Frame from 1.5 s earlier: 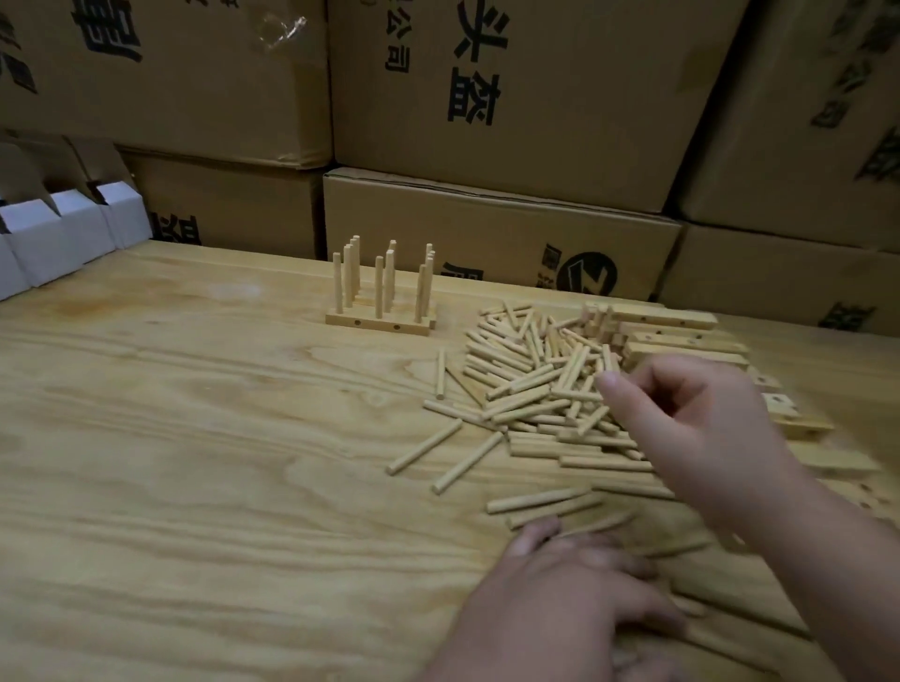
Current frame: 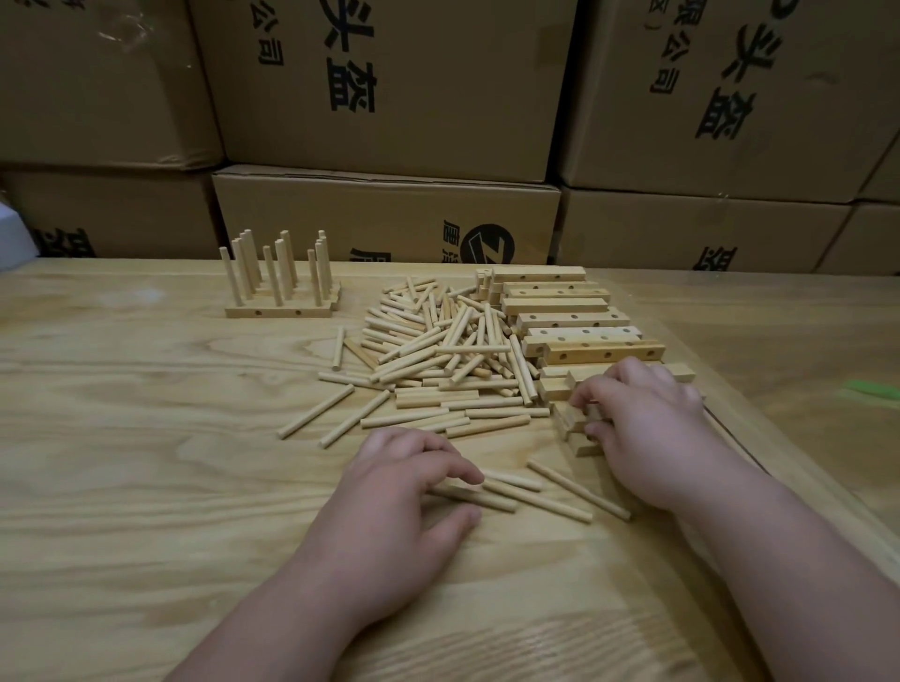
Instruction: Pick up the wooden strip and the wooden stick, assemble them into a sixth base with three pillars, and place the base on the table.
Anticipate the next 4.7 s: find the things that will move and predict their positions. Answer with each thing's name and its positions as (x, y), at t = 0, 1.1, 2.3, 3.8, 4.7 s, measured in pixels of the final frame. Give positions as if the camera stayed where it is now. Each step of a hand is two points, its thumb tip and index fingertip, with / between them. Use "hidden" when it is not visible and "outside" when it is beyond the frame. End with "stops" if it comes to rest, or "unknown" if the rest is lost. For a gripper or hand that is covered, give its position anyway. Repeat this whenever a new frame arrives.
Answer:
wooden strip with holes: (588, 439) (394, 411) (427, 457) (425, 517) (431, 554)
wooden stick: (579, 489) (545, 471) (509, 428) (513, 440) (491, 458)
left hand: (481, 514)/(489, 489) (428, 428)/(428, 401) (423, 426)/(384, 352) (444, 444)/(458, 418) (430, 411)/(447, 482)
right hand: (585, 412)/(564, 396) (534, 421)/(524, 421) (502, 434)/(505, 428) (490, 447)/(485, 430) (460, 456)/(467, 460)

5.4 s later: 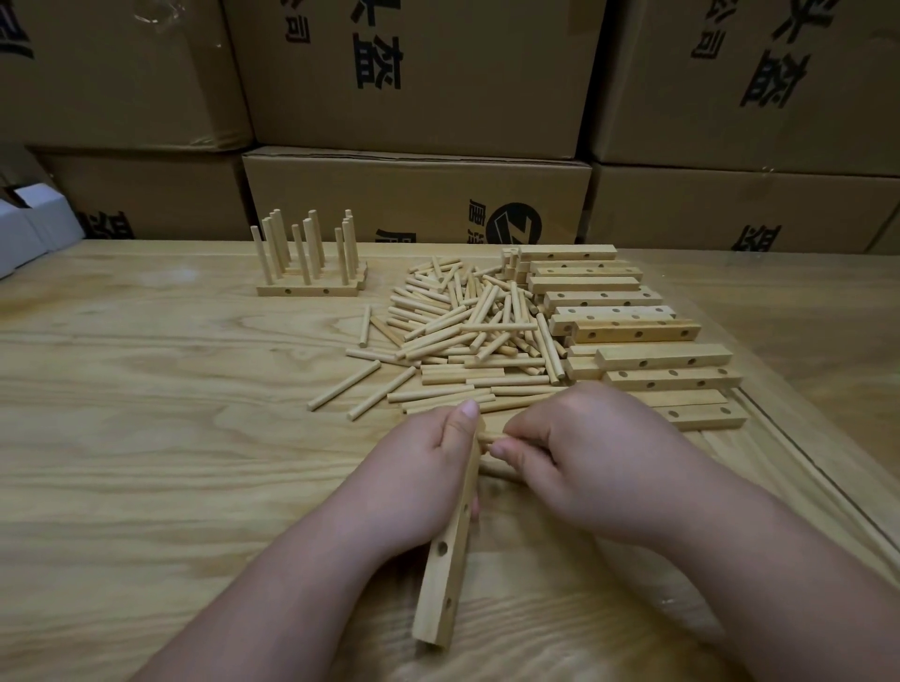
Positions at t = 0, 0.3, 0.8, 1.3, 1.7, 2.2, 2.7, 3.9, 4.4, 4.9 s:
wooden strip with holes: (449, 541) (450, 544) (444, 543) (446, 545) (445, 546) (443, 551) (443, 547) (445, 546) (459, 486) (427, 424)
wooden stick: (501, 440) (501, 447) (505, 445) (504, 446) (503, 447) (509, 451) (500, 449) (500, 450) (518, 410) (479, 324)
left hand: (476, 395)/(478, 461) (484, 400)/(483, 464) (483, 401)/(482, 465) (486, 404)/(484, 462) (485, 404)/(481, 465) (489, 409)/(484, 466) (486, 407)/(483, 466) (487, 405)/(483, 463) (473, 383)/(512, 433) (407, 371)/(451, 400)
right hand: (488, 440)/(542, 470) (490, 442)/(539, 473) (494, 443)/(525, 475) (494, 445)/(524, 475) (493, 447)/(540, 483) (498, 451)/(524, 481) (491, 448)/(534, 483) (493, 449)/(547, 488) (511, 411)/(512, 432) (548, 387)/(556, 405)

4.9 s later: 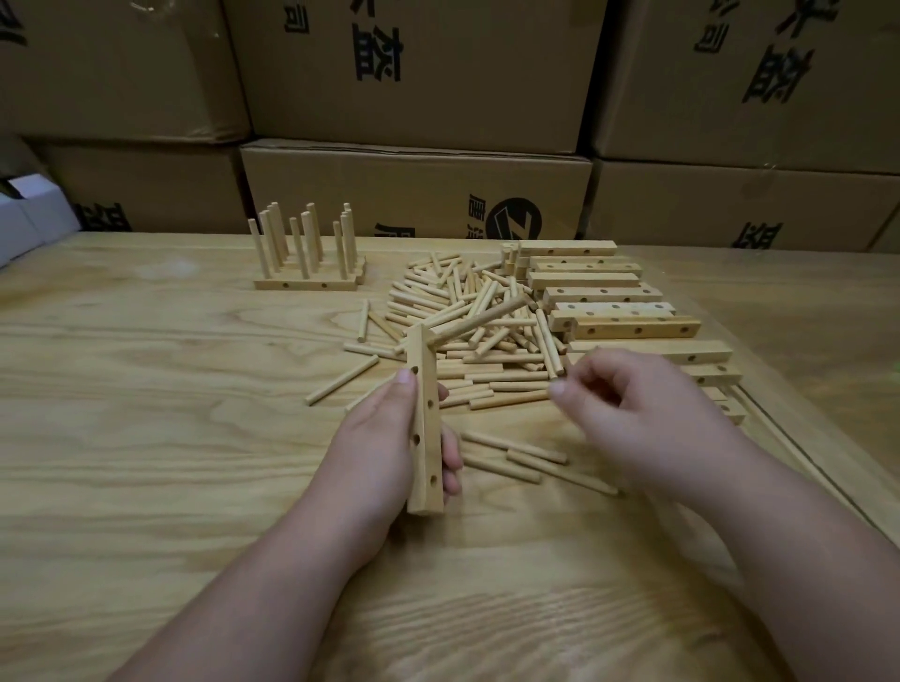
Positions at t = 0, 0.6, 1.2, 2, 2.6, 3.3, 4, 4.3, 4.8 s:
wooden strip with holes: (425, 419) (433, 424) (437, 426) (453, 429) (435, 448) (445, 447) (438, 448) (461, 413) (410, 385)
wooden stick: (478, 319) (492, 329) (509, 341) (521, 353) (520, 372) (523, 375) (516, 369) (542, 348) (428, 277)
wooden stick: (562, 472) (555, 435) (505, 421) (484, 430) (502, 441) (483, 449) (493, 447) (518, 416) (436, 332)
wooden stick: (499, 467) (499, 467) (499, 467) (499, 467) (499, 467) (499, 467) (499, 467) (499, 467) (465, 480)
left hand: (405, 366)/(449, 396) (416, 372)/(457, 404) (426, 371)/(463, 406) (448, 378)/(471, 419) (443, 387)/(461, 429) (441, 368)/(459, 435) (430, 364)/(467, 429) (446, 373)/(478, 421) (384, 362)/(442, 390)
right hand: (547, 383)/(555, 401) (561, 435)/(561, 449) (494, 430)/(500, 425) (474, 424)/(508, 459) (477, 436)/(512, 470) (475, 445)/(531, 485) (474, 441)/(503, 476) (500, 401)/(504, 420) (480, 495)/(511, 495)

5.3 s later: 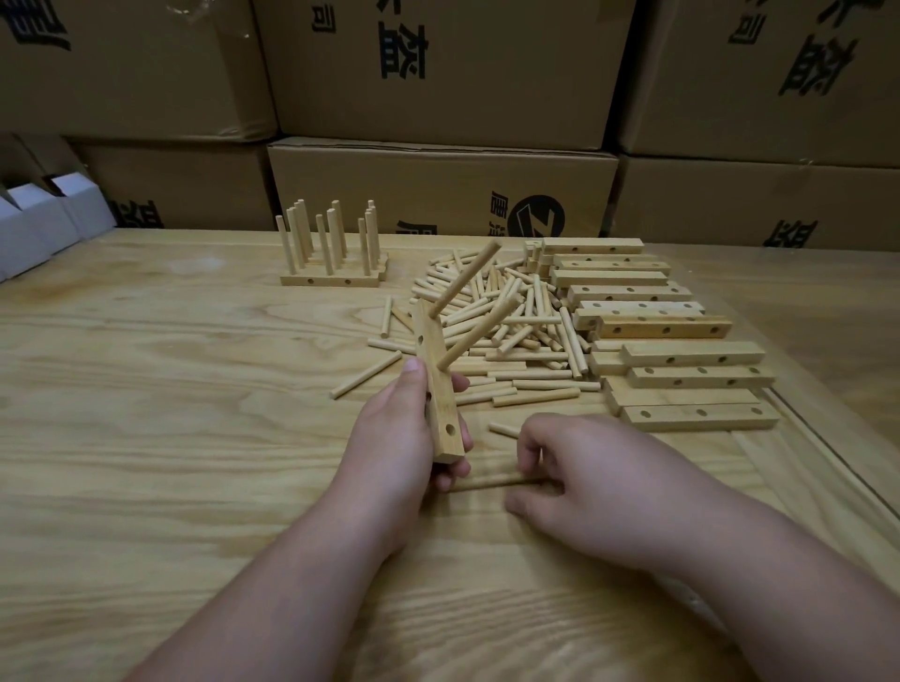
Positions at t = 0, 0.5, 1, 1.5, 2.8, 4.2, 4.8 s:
wooden strip with holes: (437, 382) (435, 381) (445, 382) (438, 380) (447, 385) (444, 384) (408, 361)
wooden stick: (464, 278) (463, 278) (493, 284) (492, 295) (514, 311) (504, 305) (372, 262)
wooden stick: (478, 330) (477, 332) (511, 355) (509, 366) (519, 381) (515, 374) (439, 291)
wooden stick: (499, 481) (535, 404) (511, 432) (514, 448) (516, 454) (516, 452) (499, 326)
left hand: (410, 354)/(467, 386) (408, 352)/(465, 382) (418, 357)/(468, 395) (422, 354)/(455, 384) (438, 361)/(464, 409) (434, 359)/(462, 399) (416, 341)/(437, 358)
right hand: (502, 496)/(529, 470) (547, 414)/(550, 422) (533, 430)/(511, 434) (513, 449)/(507, 453) (488, 444)/(492, 458) (484, 447)/(496, 461) (529, 386)/(542, 349)

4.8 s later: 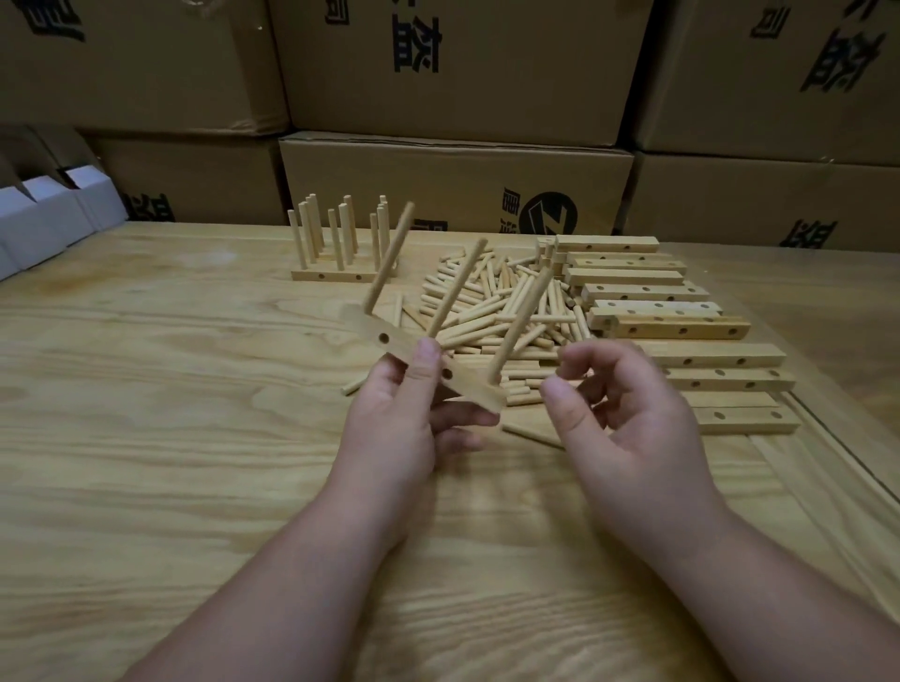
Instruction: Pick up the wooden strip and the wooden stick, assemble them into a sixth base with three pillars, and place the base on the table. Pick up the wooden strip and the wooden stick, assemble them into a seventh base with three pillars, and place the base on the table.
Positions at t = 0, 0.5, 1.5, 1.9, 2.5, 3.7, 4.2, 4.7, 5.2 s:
wooden strip with holes: (425, 359) (430, 357) (326, 283) (328, 283) (329, 281) (344, 282) stops
wooden stick: (390, 257) (392, 257) (283, 242) (284, 246) (285, 243) (299, 243) stops
wooden stick: (457, 288) (463, 291) (326, 245) (328, 245) (328, 243) (340, 244) stops
wooden stick: (519, 325) (529, 318) (367, 252) (369, 249) (370, 246) (378, 246) stops
wooden strip with holes: (734, 420) (734, 420) hidden hidden hidden (695, 418) (668, 435) (628, 406) (515, 402)
left hand: (432, 338)/(452, 356) (462, 343)/(471, 344) (454, 347)/(468, 337) unknown
right hand: (549, 386)/(561, 349) (504, 389)/(496, 379) (370, 284)/(377, 280) (376, 282)/(377, 281) (378, 276)/(380, 279) (711, 402)/(681, 389) (629, 441)/(615, 412) (602, 362)/(616, 339) (547, 387)/(552, 342)

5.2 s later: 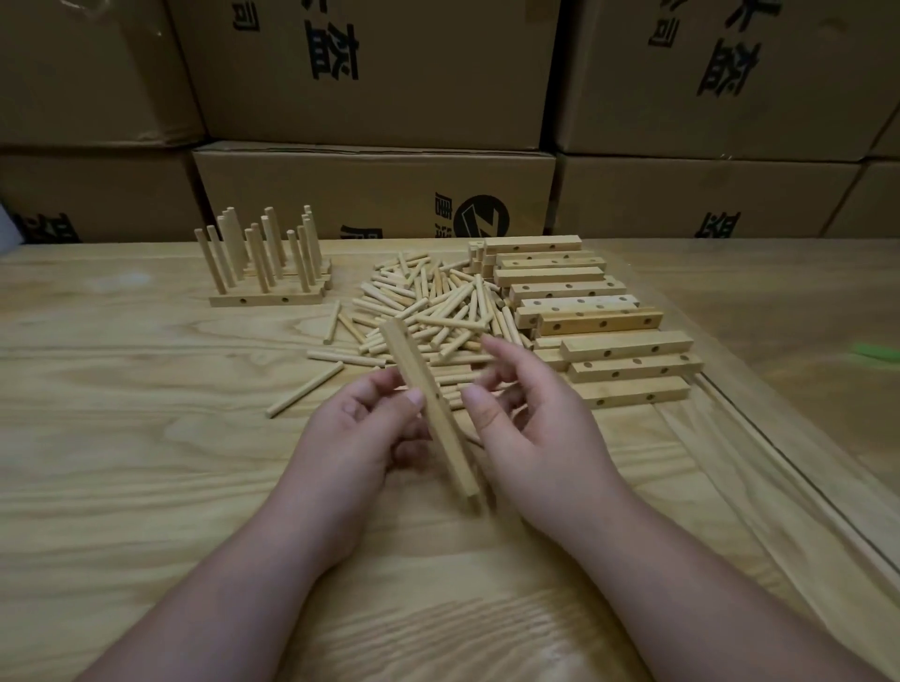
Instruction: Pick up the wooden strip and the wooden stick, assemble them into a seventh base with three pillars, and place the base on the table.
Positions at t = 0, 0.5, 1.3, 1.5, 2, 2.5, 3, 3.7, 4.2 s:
wooden strip with holes: (432, 411) (369, 409) (379, 415) (386, 428) (399, 462) (393, 473) (383, 487) (388, 502) (390, 531)
wooden stick: (474, 440) (453, 399) (455, 387) (458, 389) (451, 388) (456, 399) (456, 405) (425, 406) (419, 431)
left hand: (420, 395)/(430, 380) (380, 376)/(402, 356) (374, 363)/(417, 360) (380, 379)/(401, 372) (410, 384)/(428, 399) (417, 388)/(422, 382) (422, 390)/(427, 397) (416, 378)/(434, 412) (439, 392)/(421, 443)
right hand: (466, 392)/(470, 346) (469, 406)/(481, 419) (481, 396)/(476, 393) (487, 400)/(483, 402) (470, 398)/(464, 394) (471, 417)/(464, 411) (460, 417)/(456, 402) (455, 411)/(445, 422) (442, 435)/(458, 467)

